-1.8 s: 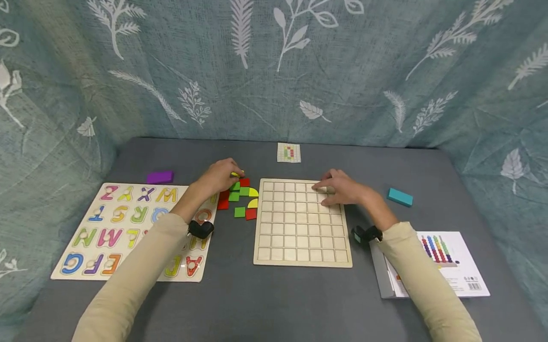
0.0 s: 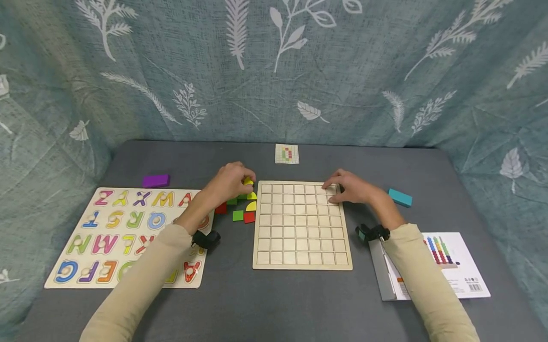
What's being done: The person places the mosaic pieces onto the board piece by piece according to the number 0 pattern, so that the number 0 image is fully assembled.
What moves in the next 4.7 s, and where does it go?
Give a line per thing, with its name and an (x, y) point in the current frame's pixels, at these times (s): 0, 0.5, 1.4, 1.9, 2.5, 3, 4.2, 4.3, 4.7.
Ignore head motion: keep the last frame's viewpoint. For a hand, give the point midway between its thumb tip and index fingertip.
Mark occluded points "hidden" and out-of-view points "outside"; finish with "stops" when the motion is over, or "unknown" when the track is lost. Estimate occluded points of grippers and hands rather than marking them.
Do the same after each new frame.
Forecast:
yellow quarter-circle mosaic piece: (248, 181) (258, 188) (287, 199) stops
left hand: (245, 186) (253, 189) (280, 200) (283, 200) (283, 202) (283, 202) (231, 208) (230, 207) (236, 205)

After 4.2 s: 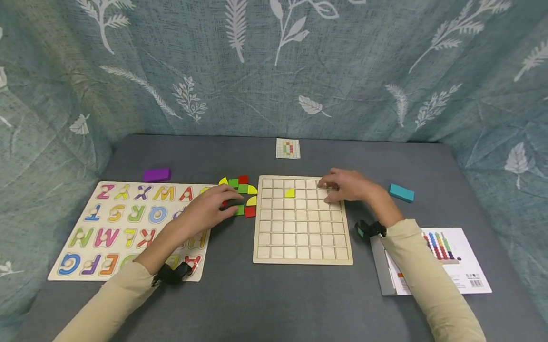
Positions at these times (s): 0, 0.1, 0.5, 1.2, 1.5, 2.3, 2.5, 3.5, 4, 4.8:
left hand: (232, 203) (231, 202) (236, 200) (238, 194) (230, 191) (236, 184) (239, 182) stops

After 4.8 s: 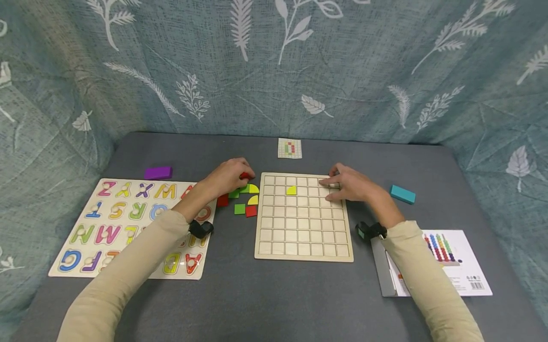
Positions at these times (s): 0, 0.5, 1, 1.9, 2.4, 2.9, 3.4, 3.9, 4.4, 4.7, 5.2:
yellow quarter-circle mosaic piece: (253, 189) (253, 189) (255, 188) (290, 182) (313, 188) stops
left hand: (242, 180) (248, 193) (248, 193) (285, 187) (307, 192) (307, 194) (304, 199) (259, 204) (229, 207) (236, 203) (237, 183)

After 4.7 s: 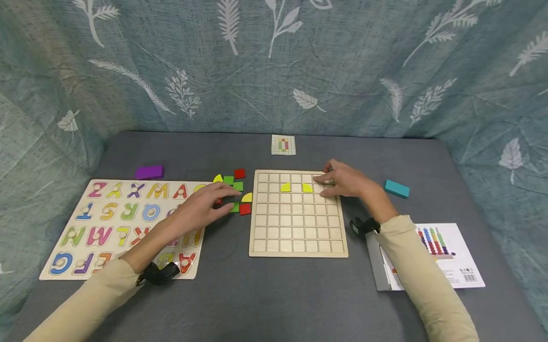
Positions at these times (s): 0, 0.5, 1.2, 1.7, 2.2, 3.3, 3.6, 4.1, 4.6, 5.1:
red square mosaic piece: (240, 173) (240, 173) (240, 173) (239, 173) (240, 173) (240, 173) (243, 170) (254, 174) (260, 174) (279, 177)
left hand: (229, 200) (230, 180) (240, 172) (238, 173) (237, 176) (237, 177) (242, 175) (251, 179) (256, 179) (274, 183)

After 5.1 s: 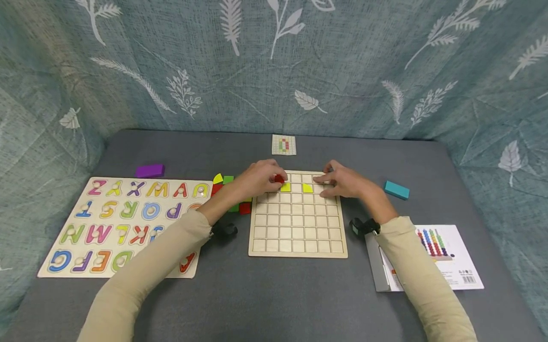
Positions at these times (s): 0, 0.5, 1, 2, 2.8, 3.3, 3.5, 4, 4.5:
red square mosaic piece: (279, 179) (294, 183) (296, 184) stops
left hand: (274, 184) (289, 189) (291, 189) (290, 191) (254, 197) (209, 210) (205, 208) (218, 210) (212, 198)

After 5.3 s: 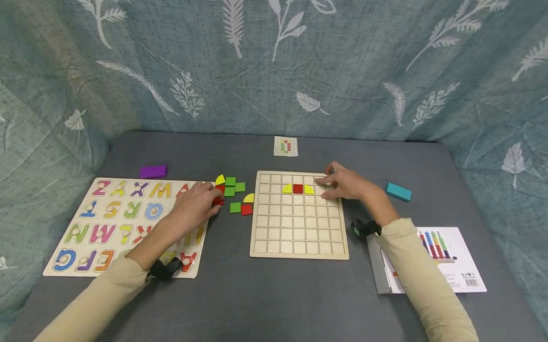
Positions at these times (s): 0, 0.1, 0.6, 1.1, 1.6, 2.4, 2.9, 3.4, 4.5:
red square mosaic piece: (218, 200) (219, 201) (221, 205) (220, 210) (221, 216) (236, 207) (298, 198) (309, 201) hidden
left hand: (214, 203) (214, 203) (215, 208) (219, 210) (217, 217) (234, 208) (292, 203) (302, 204) (305, 201)

